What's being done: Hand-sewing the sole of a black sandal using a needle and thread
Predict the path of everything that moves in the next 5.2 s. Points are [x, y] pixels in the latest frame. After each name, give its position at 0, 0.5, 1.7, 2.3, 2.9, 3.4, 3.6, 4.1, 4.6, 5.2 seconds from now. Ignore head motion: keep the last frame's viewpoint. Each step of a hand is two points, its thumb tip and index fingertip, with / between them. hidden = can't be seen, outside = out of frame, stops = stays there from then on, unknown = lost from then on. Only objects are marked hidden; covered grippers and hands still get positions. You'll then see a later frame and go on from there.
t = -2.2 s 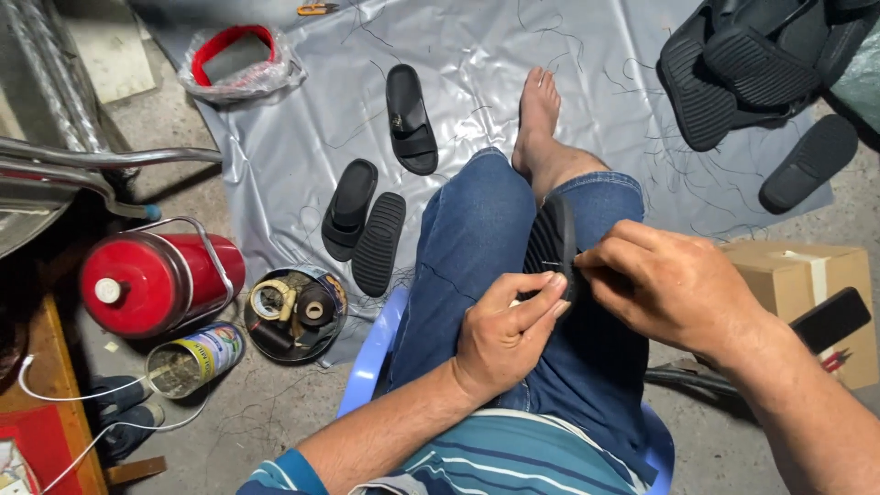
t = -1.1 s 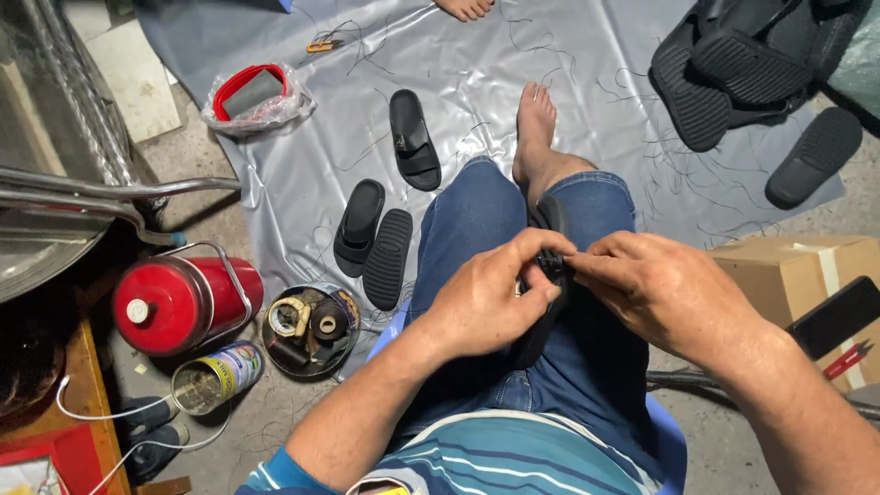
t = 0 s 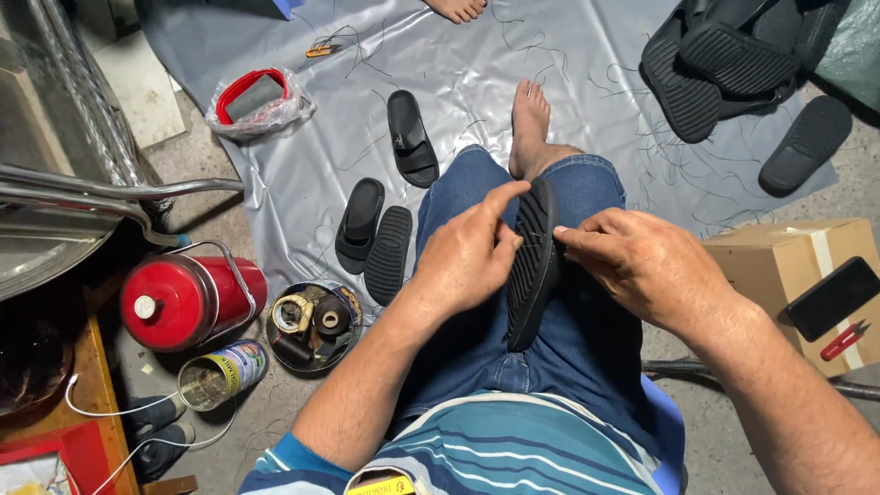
wooden-handled sewing awl: [567, 246] hidden [585, 252] [592, 223] [577, 248] [564, 245] stops
left hand: [511, 238]/[524, 185] [521, 241]/[549, 215] [507, 268]/[517, 246] [524, 256]/[534, 224] [418, 212]/[417, 194] [533, 268]/[540, 211] [540, 267]/[546, 214] [538, 266]/[543, 216] [499, 262]/[504, 259] [526, 255]/[521, 228]
right hand: [580, 262]/[556, 235] [646, 267]/[599, 218] [565, 268]/[574, 259] [601, 193]/[596, 205] [619, 279]/[572, 236] [602, 264]/[557, 242] [600, 267]/[562, 237] [588, 254]/[557, 239] [578, 259]/[560, 239] [581, 263]/[557, 239]

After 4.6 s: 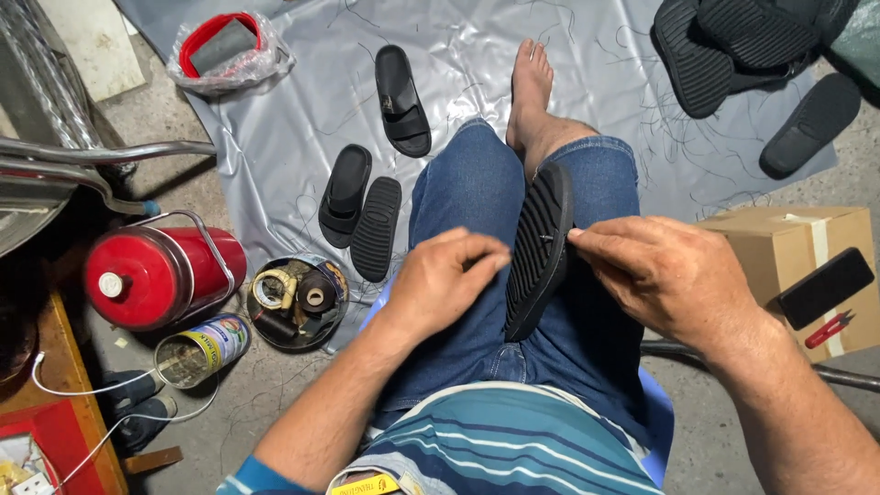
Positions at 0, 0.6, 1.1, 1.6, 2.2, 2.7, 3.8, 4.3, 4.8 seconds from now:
black slide sandal: [538, 250] [539, 254] [542, 261] [550, 268] [546, 261] stops
wooden-handled sewing awl: [575, 242] [569, 241] [588, 246] [608, 251] [587, 253] [487, 282] hidden hidden hidden
left hand: [502, 259]/[507, 255] [532, 254]/[527, 223] [544, 264]/[564, 218] [562, 251]/[566, 241] [508, 267]/[517, 249] [537, 311]/[534, 226] [443, 251]/[447, 230] [574, 265]/[587, 241] [537, 246]/[542, 240]
right hand: [588, 260]/[571, 238] [590, 264]/[568, 238] [692, 280]/[628, 231] [582, 258]/[588, 237] [573, 256]/[575, 246] [599, 274]/[587, 276] [813, 322]/[811, 317] unknown

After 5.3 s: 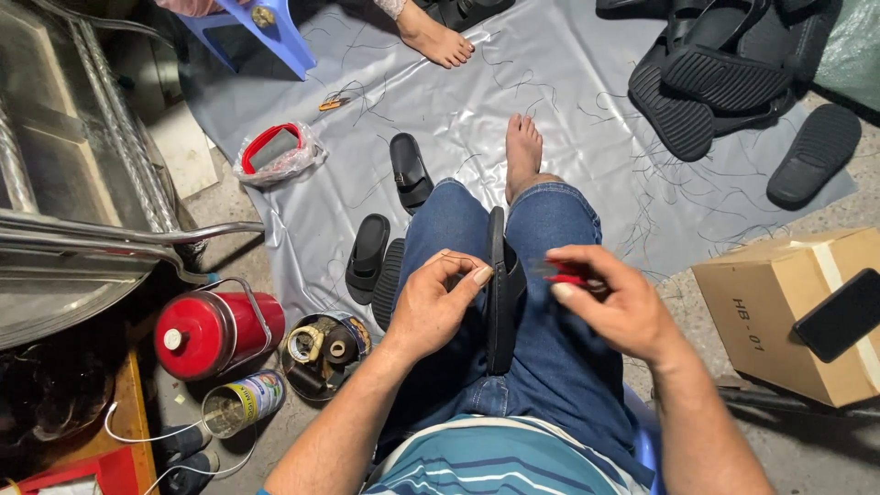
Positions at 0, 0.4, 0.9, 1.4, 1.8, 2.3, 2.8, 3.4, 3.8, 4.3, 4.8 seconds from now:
black slide sandal: [502, 292] [502, 292] [502, 292] [502, 292] [508, 291] [571, 273] [573, 273] [537, 254] [461, 283] [467, 268] [491, 244]
red thread snips: [567, 275] [530, 274] [526, 272] [537, 280] [593, 294] [622, 296] [629, 288] [630, 355] [540, 399] [529, 361] [536, 324]
left hand: [484, 271]/[485, 277] [487, 272]/[488, 276] [489, 272]/[492, 272] [492, 263]/[500, 265] [496, 284]/[501, 267] [580, 286]/[580, 282] [580, 280]/[577, 280] [498, 301]/[534, 306] [483, 372]/[485, 341] [497, 347]/[470, 309] [511, 286]/[496, 259]
right hand: [559, 291]/[551, 252] [522, 281]/[519, 259] [524, 280]/[521, 260] [526, 284]/[527, 265] [578, 301]/[586, 273] [625, 307]/[622, 281] [624, 297]/[626, 272] [606, 345]/[623, 310] [525, 394]/[523, 386] [521, 370]/[524, 365] [520, 339]/[521, 310]

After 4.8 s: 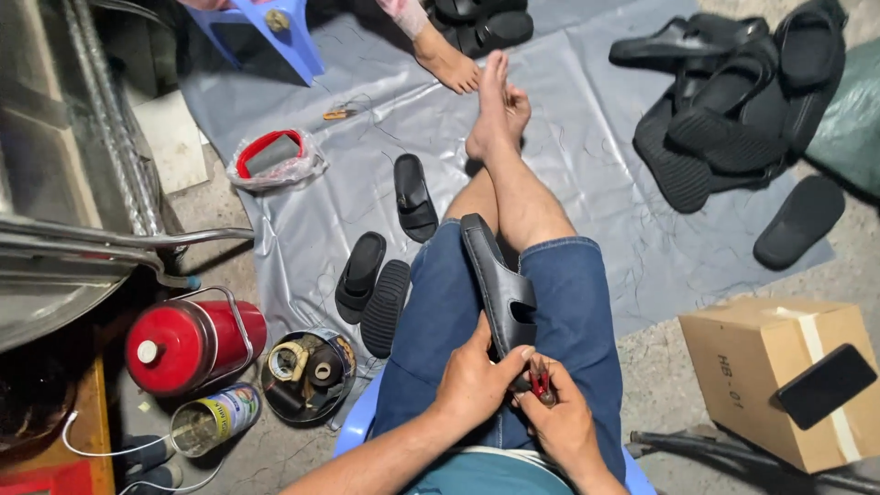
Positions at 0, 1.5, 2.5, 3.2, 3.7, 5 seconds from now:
black slide sandal: [499, 292] [504, 324] [566, 308] [816, 69] [816, 69] hidden
red thread snips: [540, 381] [528, 375] [651, 311] [594, 322] [578, 319] [561, 310]
left hand: [525, 350]/[507, 314] [489, 381]/[488, 355] [477, 379]/[492, 383] [582, 375]/[586, 378] [573, 379]/[575, 367] [583, 369]/[575, 352]
right hand: [522, 393]/[524, 362] [508, 393]/[523, 349] [599, 321]/[606, 290] [566, 332]/[576, 300] [555, 333]/[554, 296] [556, 327]/[555, 296]

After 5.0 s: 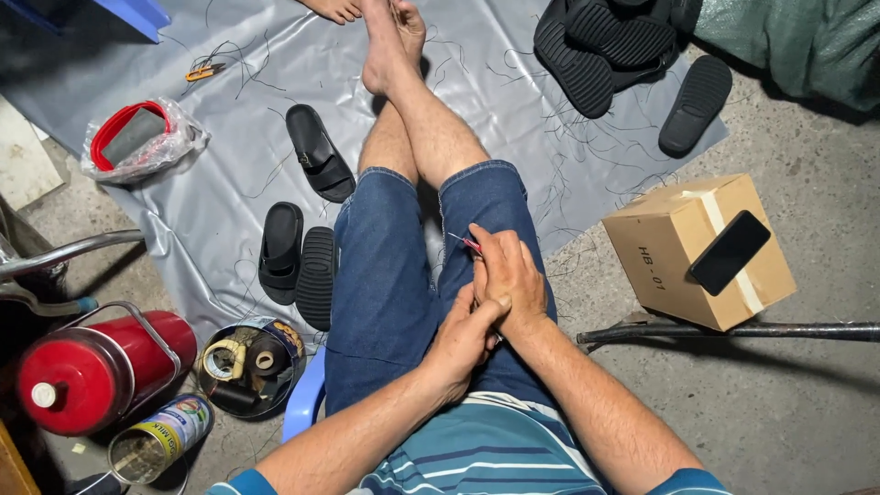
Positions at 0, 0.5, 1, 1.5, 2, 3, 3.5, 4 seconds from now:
black slide sandal with buckle: [320, 153] [320, 153] [320, 153] [315, 150] [318, 201] [445, 312] [413, 338] [410, 287]
red thread snips: [469, 245] [474, 241] [492, 241] [489, 245] [481, 243] [740, 296] [718, 312] [718, 312]
left hand: [504, 299]/[499, 282] [507, 322]/[504, 299] [280, 254]/[286, 252] [323, 171]/[301, 151] [326, 216]/[319, 214] [426, 339]/[420, 301] [393, 400]/[379, 352] [389, 362]/[375, 311]
right hand: [479, 262]/[472, 231] [490, 257]/[475, 225] [492, 242]/[483, 226] [477, 248]/[474, 228] [477, 249]/[472, 231] [744, 289]/[745, 297] [413, 344]/[413, 295] [445, 296]/[453, 246]

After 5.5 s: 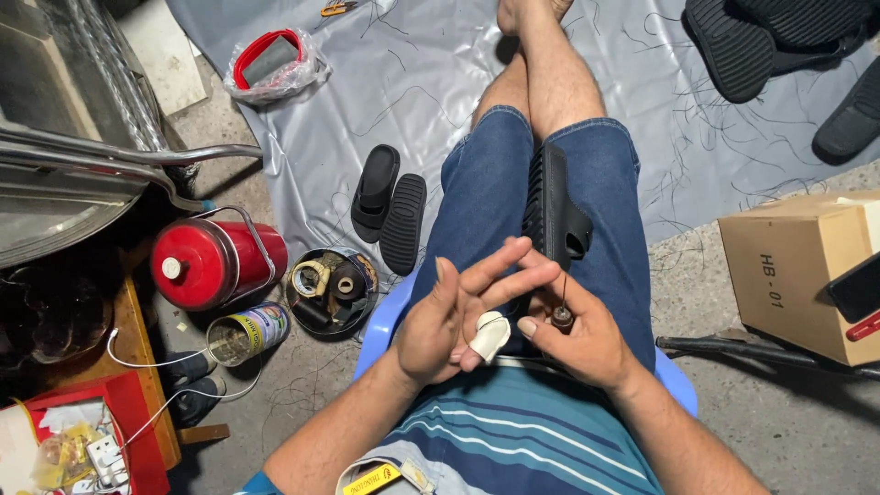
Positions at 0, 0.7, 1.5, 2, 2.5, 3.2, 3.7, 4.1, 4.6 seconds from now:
black slide sandal with buckle: [555, 213] [555, 213] [546, 240] [547, 233] [549, 232] [547, 223] [542, 234] stops
wooden-handled sewing awl: [562, 318] [563, 309] [564, 300] [557, 300] [561, 298] [572, 296] [552, 294] [563, 315] [580, 350]
left hand: [444, 256]/[528, 242] [513, 317]/[520, 303] [520, 301]/[522, 281] [535, 313]/[533, 267] [544, 313]/[541, 257] [551, 310]/[546, 254] [431, 267]/[453, 217] [426, 289]/[486, 239] [420, 331]/[435, 322]
right hand: [512, 318]/[515, 250] [562, 291]/[552, 303] [584, 329]/[564, 301] [583, 328]/[559, 301] [587, 329]/[564, 299] [573, 299]/[561, 292] [561, 302]/[553, 280] [504, 330]/[492, 319] [612, 254]/[614, 250]

